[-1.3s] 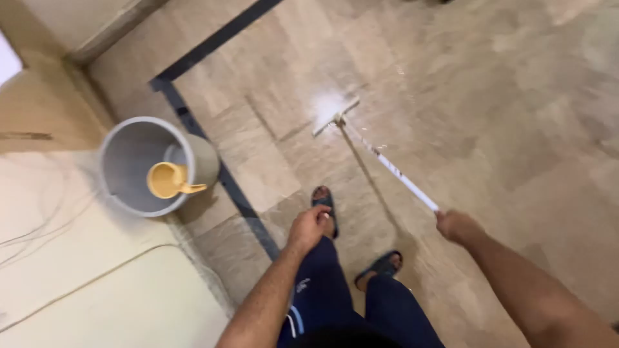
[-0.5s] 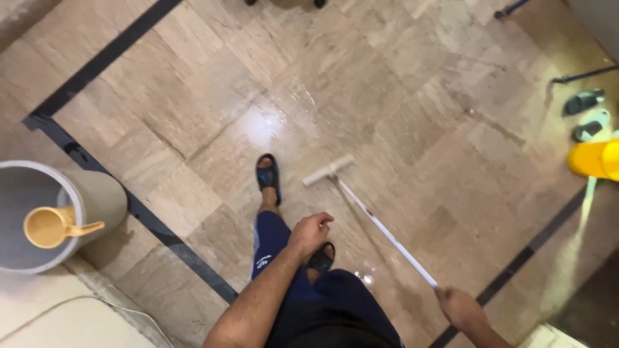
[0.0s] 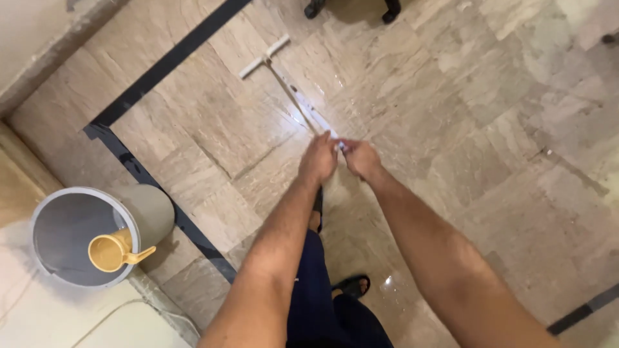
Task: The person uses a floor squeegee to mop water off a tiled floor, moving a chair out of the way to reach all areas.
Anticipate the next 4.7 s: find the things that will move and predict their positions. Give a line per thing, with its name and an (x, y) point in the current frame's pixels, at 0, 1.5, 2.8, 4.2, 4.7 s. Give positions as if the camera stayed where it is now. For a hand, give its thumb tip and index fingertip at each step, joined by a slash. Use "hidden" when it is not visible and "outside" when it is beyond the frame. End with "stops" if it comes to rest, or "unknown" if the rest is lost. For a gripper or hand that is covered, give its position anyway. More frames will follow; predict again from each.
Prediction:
white long-handled floor squeegee: (300, 98) (375, 118) (485, 307) (332, 21) outside
left hand: (334, 149)/(341, 139) (414, 183)/(415, 175) outside outside outside
right hand: (344, 148)/(339, 142) (423, 198)/(420, 191) outside outside outside

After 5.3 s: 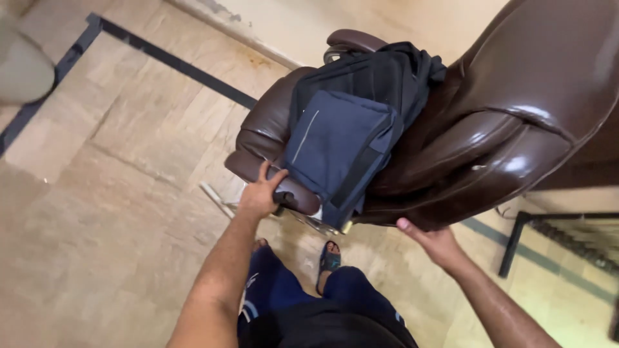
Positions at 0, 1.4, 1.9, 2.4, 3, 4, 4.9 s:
white long-handled floor squeegee: (232, 206) (177, 240) (249, 231) (150, 279) (31, 189) (39, 121) (218, 141)
brown leather office chair: (416, 145) (259, 98) (260, 83) (213, 67) (29, 4) (93, 59) (93, 59)
left hand: (278, 200)/(287, 169) (193, 229)/(174, 204) (230, 200)/(175, 193) (159, 195)/(112, 174) (50, 166)/outside (58, 133)/(59, 128) (178, 173)/(184, 166)
right hand: (402, 223)/(405, 203) (287, 213)/(285, 164) (332, 73)/outside (239, 53)/outside outside (57, 113)/(77, 135) (217, 191)/(224, 194)

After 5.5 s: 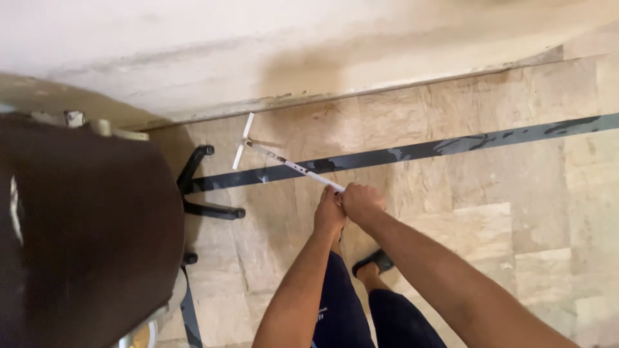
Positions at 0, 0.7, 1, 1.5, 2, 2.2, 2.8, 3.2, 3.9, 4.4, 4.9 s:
white long-handled floor squeegee: (295, 167) (403, 209) (428, 280) (505, 248) (589, 124) (558, 147) (447, 219) (417, 305) (441, 158) (427, 335) (433, 344)
left hand: (340, 194)/(332, 182) (432, 284)/(434, 276) outside (483, 297)/(502, 289) (539, 167)/(551, 161) (525, 184)/(530, 184) (424, 284)/(434, 277) outside (451, 216)/(447, 215) outside outside
right hand: (344, 196)/(352, 197) (446, 285)/(450, 302) outside (493, 307)/(481, 317) (570, 165)/(568, 159) (531, 204)/(541, 189) (424, 306)/(433, 285) outside (465, 235)/(460, 231) outside unknown

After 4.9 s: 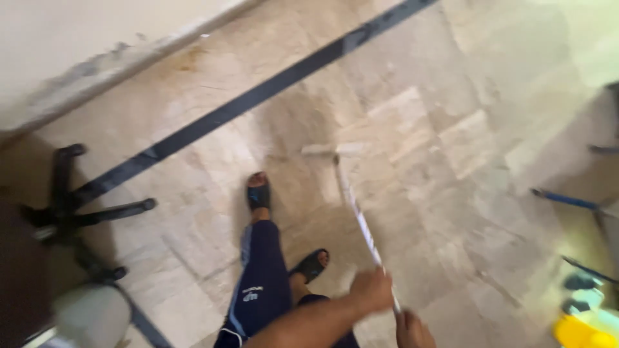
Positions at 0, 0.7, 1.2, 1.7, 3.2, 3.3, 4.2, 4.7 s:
white long-handled floor squeegee: (360, 217) (245, 104) (310, 199) (359, 261) (354, 300) (356, 283) (291, 201) (394, 345)
left hand: (388, 292)/(382, 286) (283, 160)/(280, 159) (346, 253)/(343, 245) (395, 333)/(390, 306) outside outside (338, 274)/(339, 257) outside

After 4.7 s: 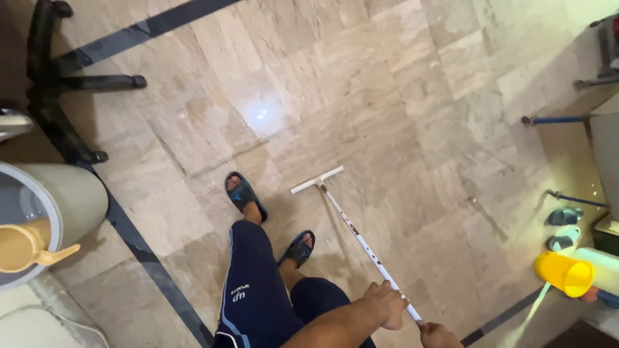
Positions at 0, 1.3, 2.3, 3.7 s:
white long-handled floor squeegee: (359, 237) (371, 259) (446, 40) (435, 240)
left hand: (394, 318)/(402, 305) outside/(411, 326) (446, 97)/(442, 97) (447, 319)/(452, 316)
right hand: (419, 321)/(425, 326) (421, 347)/(420, 339) (450, 99)/(438, 100) (449, 342)/outside

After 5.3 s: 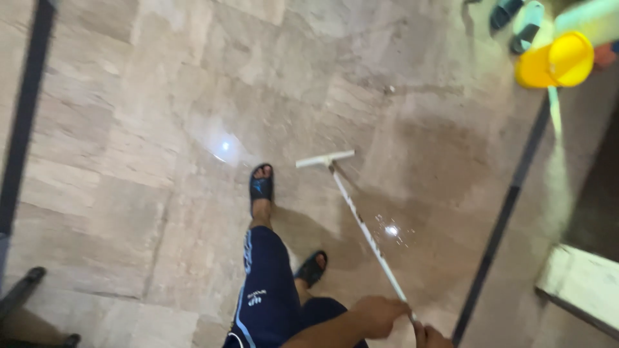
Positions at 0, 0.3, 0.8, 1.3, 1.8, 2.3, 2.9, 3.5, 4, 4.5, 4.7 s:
white long-handled floor squeegee: (364, 228) (326, 94) (308, 46) (392, 227) (409, 198) (435, 102) (429, 247) (416, 174) (375, 92) (410, 253) (421, 289)
left hand: (388, 320)/(409, 307) (338, 178)/(351, 159) (311, 165)/(321, 151) (385, 258)/(398, 248) (401, 270)/(413, 261) (401, 215)/(405, 200) (412, 263)/(419, 251) (389, 259)/(395, 244) (333, 213)/(336, 197) (344, 257)/(354, 242) (351, 263)/(361, 249)
right hand: (412, 310)/(417, 315) (363, 161)/(367, 168) (351, 104)/(355, 116) (436, 303)/(442, 326) (446, 276)/(443, 287) (462, 150)/(464, 169) (470, 316)/(473, 338) (456, 248)/(457, 257) (410, 141)/(413, 152) (453, 328)/(458, 345) outside

